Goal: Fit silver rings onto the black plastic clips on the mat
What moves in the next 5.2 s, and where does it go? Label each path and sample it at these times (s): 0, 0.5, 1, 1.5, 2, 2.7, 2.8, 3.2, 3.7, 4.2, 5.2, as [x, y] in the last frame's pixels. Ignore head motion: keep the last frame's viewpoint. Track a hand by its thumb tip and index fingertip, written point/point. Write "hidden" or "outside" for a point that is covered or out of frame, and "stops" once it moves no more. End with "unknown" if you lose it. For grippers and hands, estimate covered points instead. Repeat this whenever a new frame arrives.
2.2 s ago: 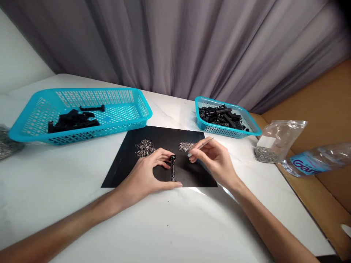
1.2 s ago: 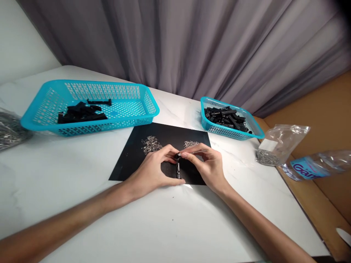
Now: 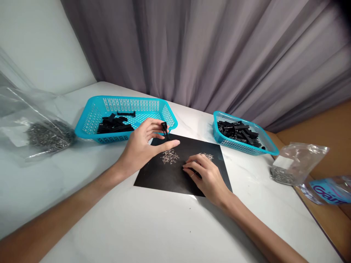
black plastic clip: [166, 131] [182, 156] [188, 166] [188, 163] [187, 162] [191, 168] [191, 169] [191, 167] [192, 169] [192, 171] [188, 165]
small metal tweezers: hidden hidden hidden [202, 172] [203, 178] [207, 176] [207, 176] [206, 178] hidden hidden [211, 178]
left hand: [180, 143]/[167, 127] [190, 172]/[184, 147] [193, 180]/[195, 151] [189, 174]/[194, 150] [187, 172]/[193, 151] [188, 174]/[197, 157] [188, 174]/[198, 158] [188, 174]/[195, 154] [191, 178]/[198, 155] [191, 176]/[200, 158] [193, 179]/[193, 153]
right hand: [187, 168]/[182, 167] [201, 163]/[194, 160] [200, 168]/[197, 168] [192, 172]/[191, 175] [197, 175]/[190, 177] [192, 182]/[192, 183] [191, 183]/[192, 183] [197, 180]/[193, 183] [203, 179]/[196, 184] [204, 182]/[192, 187] [216, 168]/[204, 175]

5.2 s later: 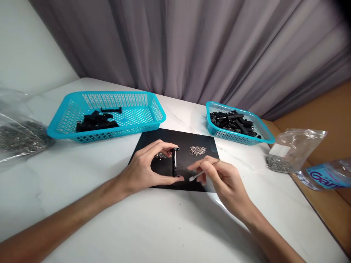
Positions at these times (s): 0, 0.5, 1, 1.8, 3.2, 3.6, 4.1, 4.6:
black plastic clip: [111, 110] [111, 110] [111, 110] [105, 108] [168, 155] [175, 163] [175, 164] [177, 166]
small metal tweezers: [198, 175] [189, 173] hidden hidden hidden hidden [198, 180] [188, 187]
left hand: [180, 176]/[179, 149] [172, 171]/[175, 149] [181, 171]/[178, 149] [105, 108]/[105, 101] [173, 164]/[177, 145] [179, 180]/[181, 149] [174, 178]/[183, 151] [179, 177]/[184, 154]
right hand: [202, 164]/[191, 172] [190, 172]/[180, 177] [180, 164]/[181, 162] [257, 127]/[256, 127] [187, 163]/[177, 163] [187, 162]/[183, 165] [183, 175]/[178, 166] [186, 177]/[174, 175]

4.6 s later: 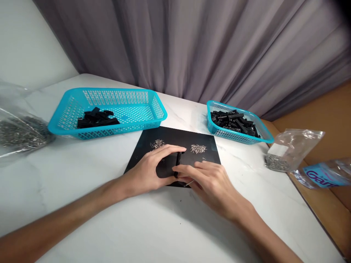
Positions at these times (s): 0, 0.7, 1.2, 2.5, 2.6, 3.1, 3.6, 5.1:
black plastic clip: [178, 164] [178, 158] [179, 159] [182, 163] [182, 162] [177, 159] [176, 157] [187, 166]
small metal tweezers: [189, 184] hidden hidden hidden hidden [207, 158] [195, 166] hidden
left hand: [180, 174]/[186, 152] [175, 167]/[183, 144] [176, 168]/[185, 145] [175, 171]/[185, 148] [176, 171]/[185, 148] [177, 172]/[183, 145] [174, 170]/[180, 145] [187, 183]/[188, 154]
right hand: [188, 174]/[175, 172] [185, 170]/[182, 172] [191, 172]/[180, 176] [182, 178]/[181, 179] [184, 180]/[180, 179] [205, 156]/[195, 163] [193, 165]/[185, 171] [197, 162]/[192, 165]

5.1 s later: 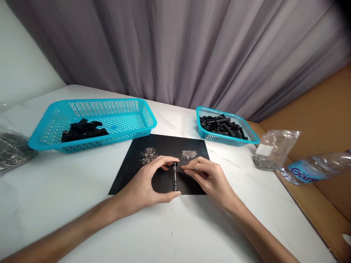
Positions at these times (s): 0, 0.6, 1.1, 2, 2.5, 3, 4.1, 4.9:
black plastic clip: [174, 176] [178, 180] [178, 181] [179, 183] [180, 184] [180, 185] stops
left hand: [178, 192]/[178, 162] [182, 200]/[181, 167] [183, 201]/[181, 169] [185, 200]/[181, 170] [185, 201]/[182, 171] [184, 201]/[182, 172] [178, 200]/[183, 176] [180, 201]/[183, 172]
right hand: [188, 170]/[183, 173] [190, 166]/[189, 165] [184, 168]/[181, 168] [180, 172]/[177, 168] [183, 172]/[180, 171] [185, 174]/[182, 175] [183, 169]/[186, 174] [193, 165]/[186, 171]

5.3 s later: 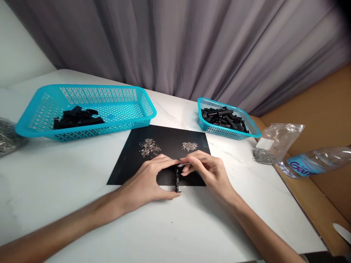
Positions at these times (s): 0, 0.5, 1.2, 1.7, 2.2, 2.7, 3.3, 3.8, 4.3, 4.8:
black plastic clip: [177, 178] [174, 163] hidden hidden hidden hidden hidden hidden hidden hidden
black plastic clip: hidden hidden hidden [82, 116] [75, 110] [133, 136] [150, 155] [160, 159] [162, 165] [162, 166]
left hand: [179, 193]/[183, 163] [175, 187]/[171, 149] [86, 120]/[75, 117] [89, 118]/[86, 114] [80, 100]/[78, 101] [143, 119]/[140, 128] [151, 136]/[159, 146] [166, 176]/[167, 144] [172, 181]/[171, 151] [169, 181]/[169, 154]
right hand: [191, 156]/[183, 164] [181, 167]/[180, 163] [242, 122]/[241, 124] [153, 179]/[144, 164] [161, 168]/[154, 162] [165, 173]/[158, 162] [177, 164]/[168, 162] [178, 160]/[177, 164] [173, 169]/[171, 170] [172, 169]/[170, 174]

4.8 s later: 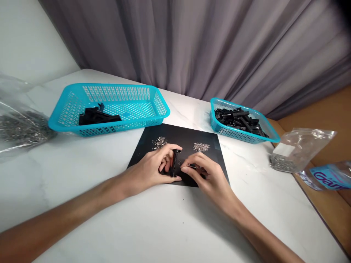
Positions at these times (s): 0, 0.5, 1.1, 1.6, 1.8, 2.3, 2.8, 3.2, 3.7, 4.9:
black plastic clip: [174, 163] [174, 162] [173, 165] [173, 164] [173, 165] [172, 165] [172, 165] [171, 163] [169, 157] [171, 159]
small metal tweezers: hidden hidden [189, 172] [198, 168] [202, 166] [190, 175] [189, 176] [215, 154] hidden hidden
left hand: [182, 178]/[181, 151] [179, 176]/[181, 153] [175, 177]/[180, 155] [178, 179]/[179, 154] [181, 181]/[180, 155] [176, 180]/[178, 156] [175, 180]/[176, 156] [180, 178]/[176, 154] [180, 171]/[175, 147] [181, 172]/[177, 148]
right hand: [185, 167]/[183, 172] [178, 173]/[175, 178] [174, 177]/[175, 180] [181, 173]/[178, 177] [201, 161]/[188, 167] [186, 173]/[181, 178] [185, 175]/[178, 179] [217, 149]/[203, 159] [206, 152]/[199, 142] [203, 152]/[200, 154]

